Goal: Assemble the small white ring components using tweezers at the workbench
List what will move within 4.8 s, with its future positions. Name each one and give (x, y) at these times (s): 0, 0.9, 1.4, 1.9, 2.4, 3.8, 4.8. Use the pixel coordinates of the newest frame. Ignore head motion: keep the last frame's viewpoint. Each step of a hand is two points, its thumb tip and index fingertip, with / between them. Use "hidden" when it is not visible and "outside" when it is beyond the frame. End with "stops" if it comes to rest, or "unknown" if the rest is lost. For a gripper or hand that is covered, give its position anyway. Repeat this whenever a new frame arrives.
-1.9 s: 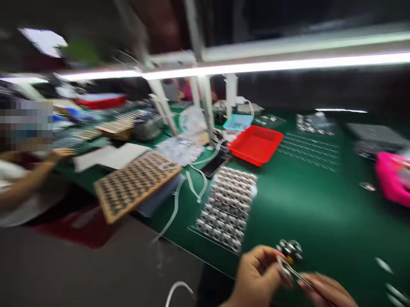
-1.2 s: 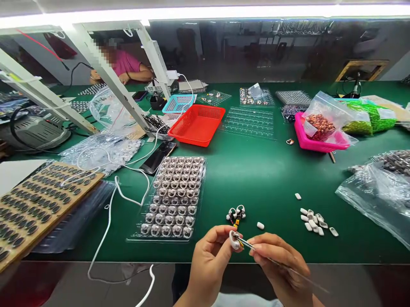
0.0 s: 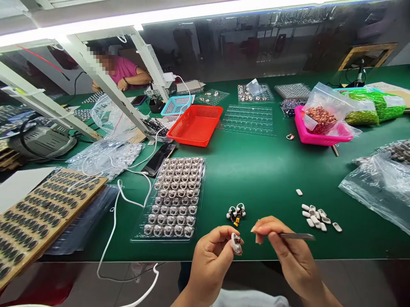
metal tweezers: (287, 235) (262, 232) (268, 235) (262, 232) (255, 231) (262, 233) (262, 223)
white ring component: (236, 244) (245, 245) (248, 249) (246, 250) (244, 247) (247, 247) (250, 238)
left hand: (240, 237)/(241, 239) (245, 245)/(249, 235) (250, 249)/(251, 236) (249, 250)/(251, 242) (248, 244)/(248, 234) stops
right hand: (270, 236)/(258, 236) (246, 241)/(248, 243) (248, 248)/(254, 247) (245, 246)/(255, 247) (248, 248)/(257, 247) (250, 243)/(254, 250) (248, 235)/(250, 235)

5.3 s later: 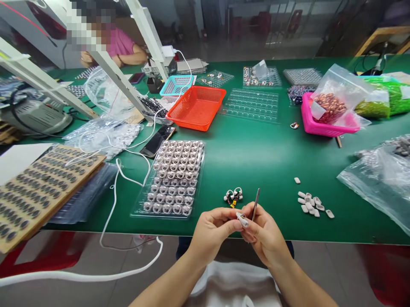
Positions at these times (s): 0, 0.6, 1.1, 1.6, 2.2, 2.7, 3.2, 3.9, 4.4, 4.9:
metal tweezers: (256, 206) (304, 219) (286, 229) (284, 229) (283, 219) (291, 236) (284, 227) (270, 220) (273, 226) (328, 195)
white ring component: (242, 220) (237, 227) (236, 222) (237, 222) (237, 226) (241, 231) (240, 229) (253, 226) (247, 225) (246, 220)
left hand: (245, 222)/(243, 216) (241, 223)/(239, 221) (240, 219)/(237, 216) (239, 219)/(238, 215) (239, 223)/(239, 220) (243, 226)/(243, 226) (243, 224)/(243, 224) (249, 228)/(257, 216) (247, 224)/(247, 219) (249, 219)/(247, 217)
right hand: (243, 219)/(245, 217) (295, 217)/(271, 214) (276, 234)/(269, 224) (269, 232)/(265, 223) (273, 223)/(266, 221) (272, 239)/(262, 242) (270, 228)/(262, 224) (254, 224)/(254, 224) (268, 224)/(263, 220) (320, 201)/(319, 202)

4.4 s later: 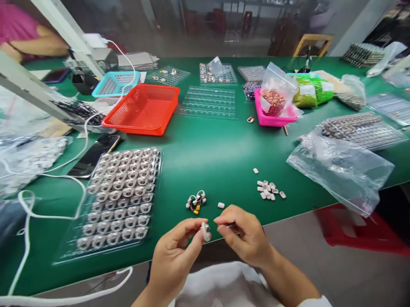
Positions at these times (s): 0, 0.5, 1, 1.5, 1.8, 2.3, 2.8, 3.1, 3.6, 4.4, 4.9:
metal tweezers: (229, 225) (279, 180) (265, 196) (216, 220) (217, 220) (220, 222) (221, 223) (223, 224) (225, 229) (223, 222) (223, 224)
white ring component: (206, 231) (206, 226) (203, 220) (192, 230) (193, 232) (196, 236) (201, 239) (199, 239) (200, 238) (202, 240) (208, 239)
small white cap: hidden hidden (247, 199) (198, 229) (198, 229) (200, 232) hidden hidden hidden hidden hidden
left hand: (205, 230)/(207, 225) (207, 224)/(208, 222) (205, 219)/(207, 216) (193, 226)/(196, 222) (193, 228)/(196, 224) (196, 234)/(200, 224) (197, 238)/(201, 227) (196, 239)/(200, 227) (197, 239)/(202, 226) (197, 241)/(208, 226) (200, 243)/(211, 223)
right hand: (225, 224)/(220, 222) (274, 187)/(274, 187) (250, 200)/(250, 198) (203, 229)/(198, 229) (202, 230)/(197, 229) (204, 231)/(199, 230) (206, 232)/(203, 229) (205, 234)/(201, 230) (209, 234)/(202, 231) (205, 234)/(203, 232) (208, 233)/(208, 238)

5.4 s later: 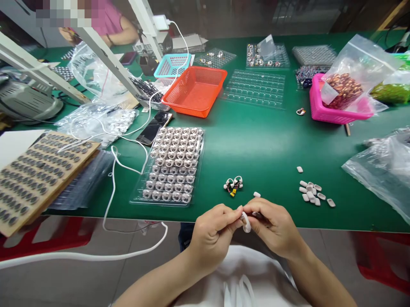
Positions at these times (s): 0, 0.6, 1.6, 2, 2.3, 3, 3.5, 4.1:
metal tweezers: (261, 217) (263, 229) (273, 230) (273, 227) (261, 223) (259, 226) (258, 253) (249, 237)
white ring component: (246, 223) (246, 231) (257, 224) (248, 223) (244, 218) (242, 219) (243, 229) (201, 205)
left hand: (239, 222)/(252, 214) (247, 223)/(242, 207) (259, 240)/(257, 204) (246, 230)/(249, 205) (252, 237)/(251, 208) (243, 213)/(235, 217) (246, 221)/(244, 225) (198, 198)/(199, 201)
right hand: (247, 218)/(243, 218) (248, 230)/(238, 223) (253, 226)/(248, 230) (245, 225)/(240, 225) (244, 218)/(240, 219) (248, 221)/(240, 204) (244, 228)/(239, 215) (234, 227)/(220, 210)

